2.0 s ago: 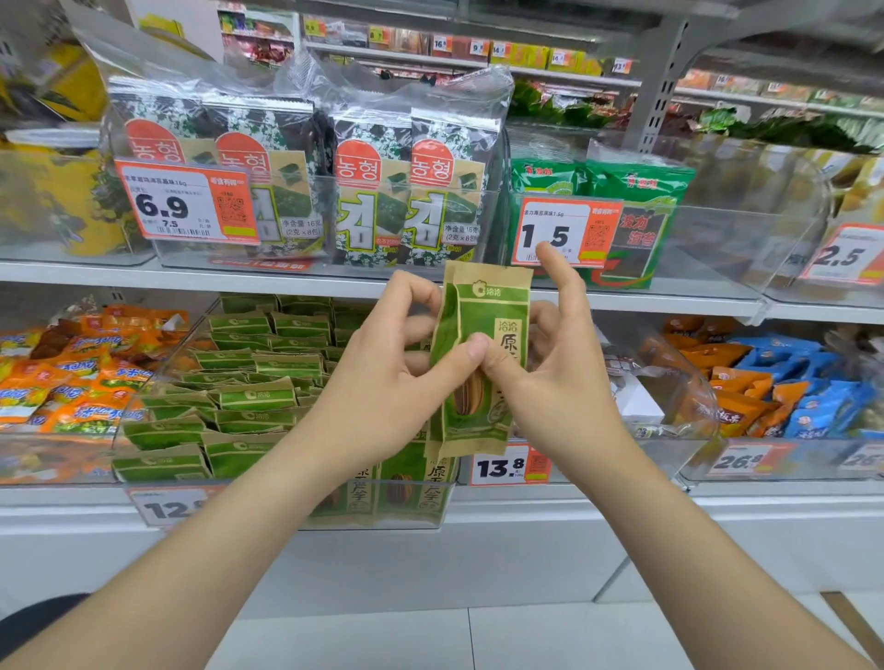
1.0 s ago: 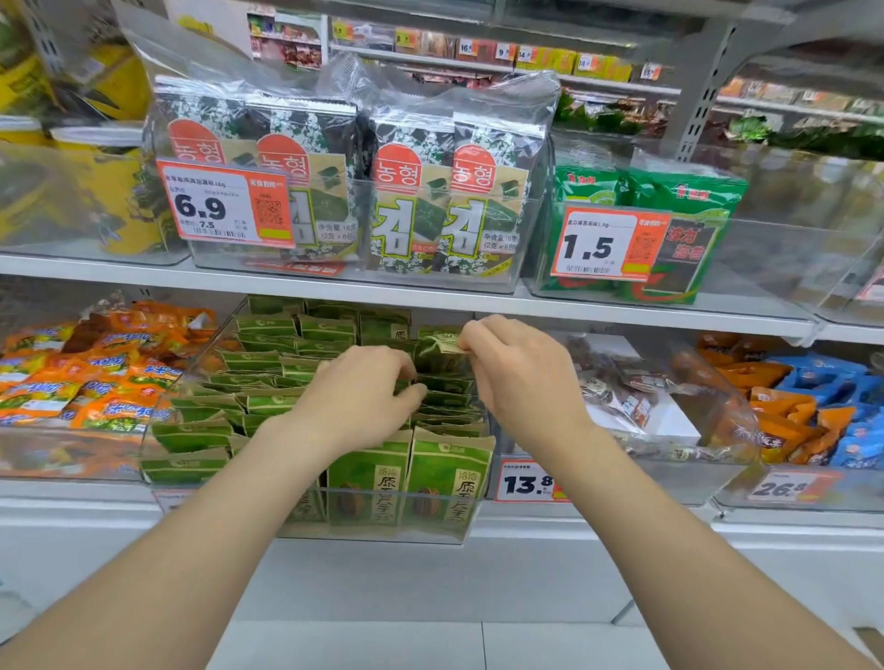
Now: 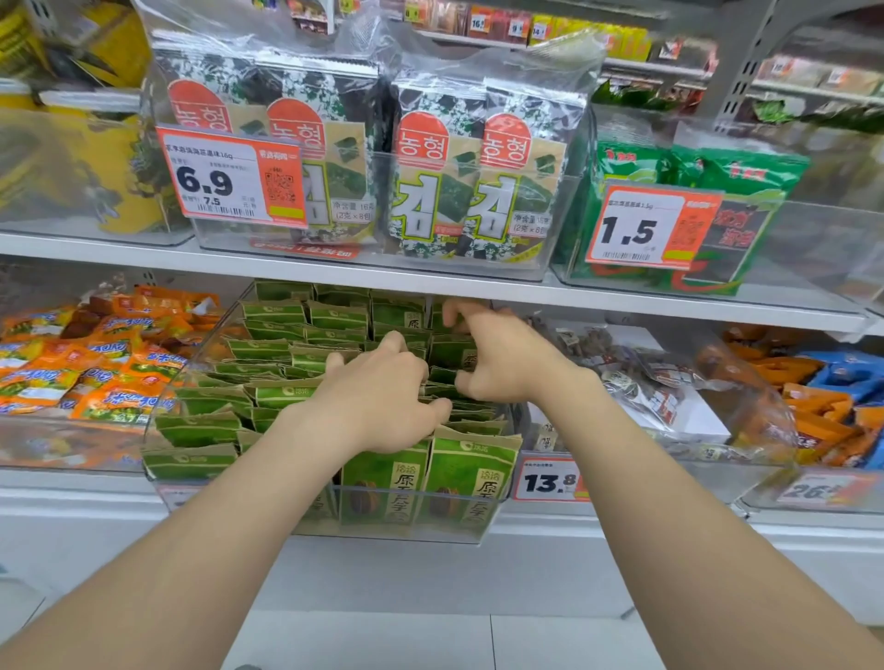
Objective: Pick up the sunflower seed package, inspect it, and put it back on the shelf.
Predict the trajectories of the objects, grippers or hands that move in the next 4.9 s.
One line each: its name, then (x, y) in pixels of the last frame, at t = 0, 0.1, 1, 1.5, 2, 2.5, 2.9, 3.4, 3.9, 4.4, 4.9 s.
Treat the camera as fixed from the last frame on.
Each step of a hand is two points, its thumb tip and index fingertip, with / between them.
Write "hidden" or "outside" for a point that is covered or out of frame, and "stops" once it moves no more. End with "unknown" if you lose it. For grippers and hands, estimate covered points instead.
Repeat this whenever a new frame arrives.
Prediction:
green sunflower seed packet: hidden hidden hidden hidden hidden (521, 337) (536, 336) (531, 356) (541, 338) (552, 275) (568, 269)
left hand: (453, 398)/(428, 380) (453, 397)/(426, 383) (445, 396)/(418, 385) (444, 396)/(420, 372) (446, 387)/(428, 363) (491, 312)/(484, 299) (537, 274)/(528, 267) (570, 300)/(531, 292) (532, 280)/(538, 285) (564, 353)/(525, 278) (548, 335)/(540, 247)
right hand: (461, 377)/(449, 336) (475, 367)/(460, 353) (479, 340)/(443, 307) (460, 324)/(468, 346) (446, 334)/(469, 362) (571, 303)/(552, 299) (569, 278)/(561, 249) (583, 275)/(535, 298) (537, 311)/(548, 312) (576, 307)/(558, 319) (586, 307)/(560, 331)

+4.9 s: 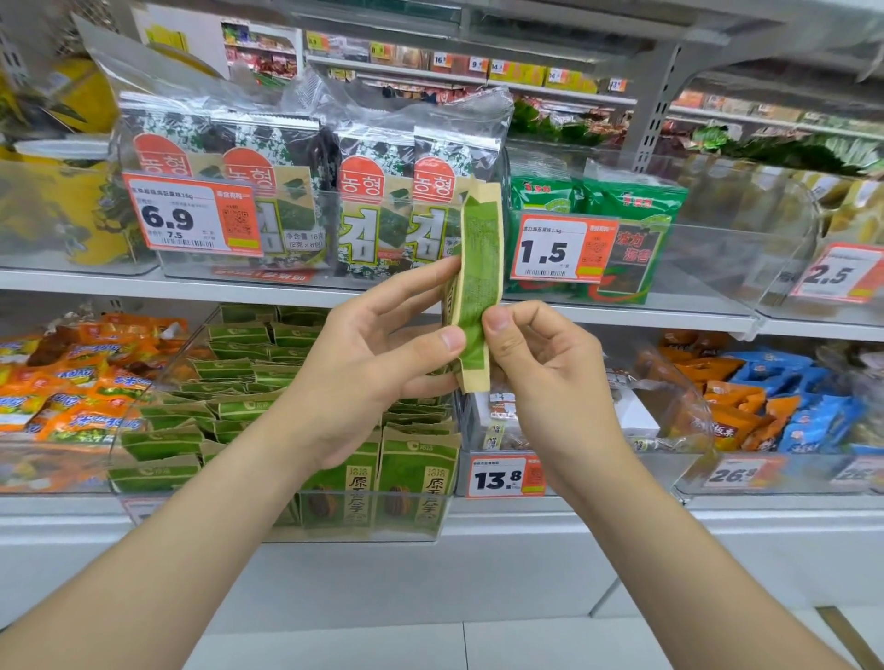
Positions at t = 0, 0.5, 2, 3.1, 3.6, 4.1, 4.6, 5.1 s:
green sunflower seed packet: (478, 286) (443, 293) (471, 335) (470, 352) (480, 356) (455, 348) (403, 339) (397, 359)
left hand: (460, 340)/(456, 268) (428, 307)/(401, 270) (474, 362)/(461, 355) (461, 327)/(464, 298) (465, 345)/(468, 309) (413, 364)/(415, 312) (401, 395)/(378, 378) (398, 396)/(377, 404)
right hand: (493, 316)/(478, 338) (489, 314)/(482, 332) (484, 314)/(476, 337) (475, 337)/(470, 310) (515, 322)/(521, 323) (508, 349)/(490, 330) (445, 353)/(420, 328) (419, 352)/(410, 345)

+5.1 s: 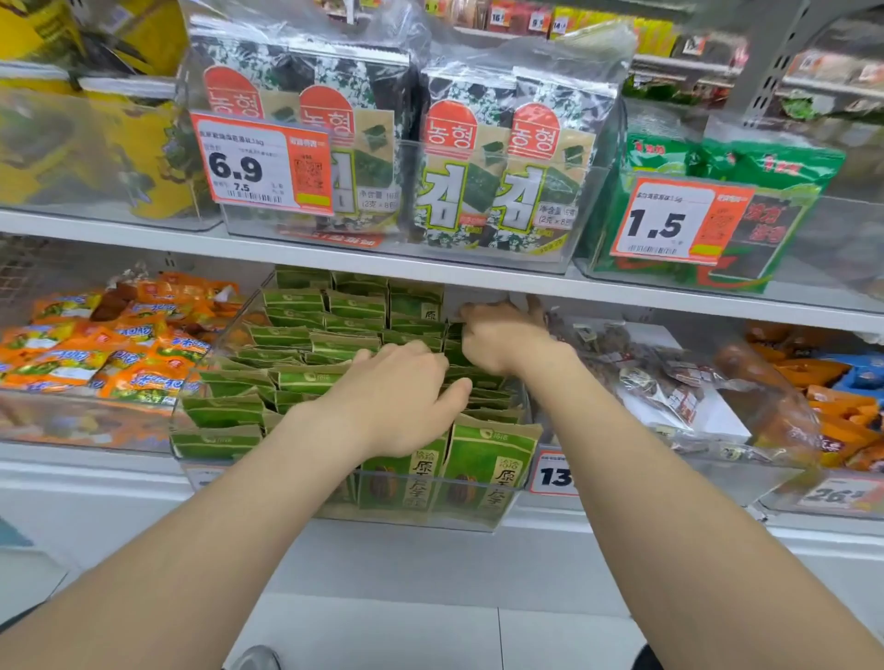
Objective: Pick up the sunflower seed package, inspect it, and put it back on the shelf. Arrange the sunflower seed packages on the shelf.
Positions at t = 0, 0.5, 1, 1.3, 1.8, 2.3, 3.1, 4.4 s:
left hand: (467, 381)/(438, 386) (461, 380)/(430, 404) (463, 384)/(435, 404) (476, 365)/(435, 401) (428, 421)/(412, 368) (434, 429)/(418, 354) (423, 438)/(441, 381) (364, 416)/(301, 337)
right hand: (482, 333)/(470, 324) (455, 324)/(460, 304) (475, 353)/(477, 328) (496, 325)/(491, 299) (492, 420)/(484, 387) (490, 343)/(487, 342) (477, 440)/(502, 448) (387, 455)/(392, 357)

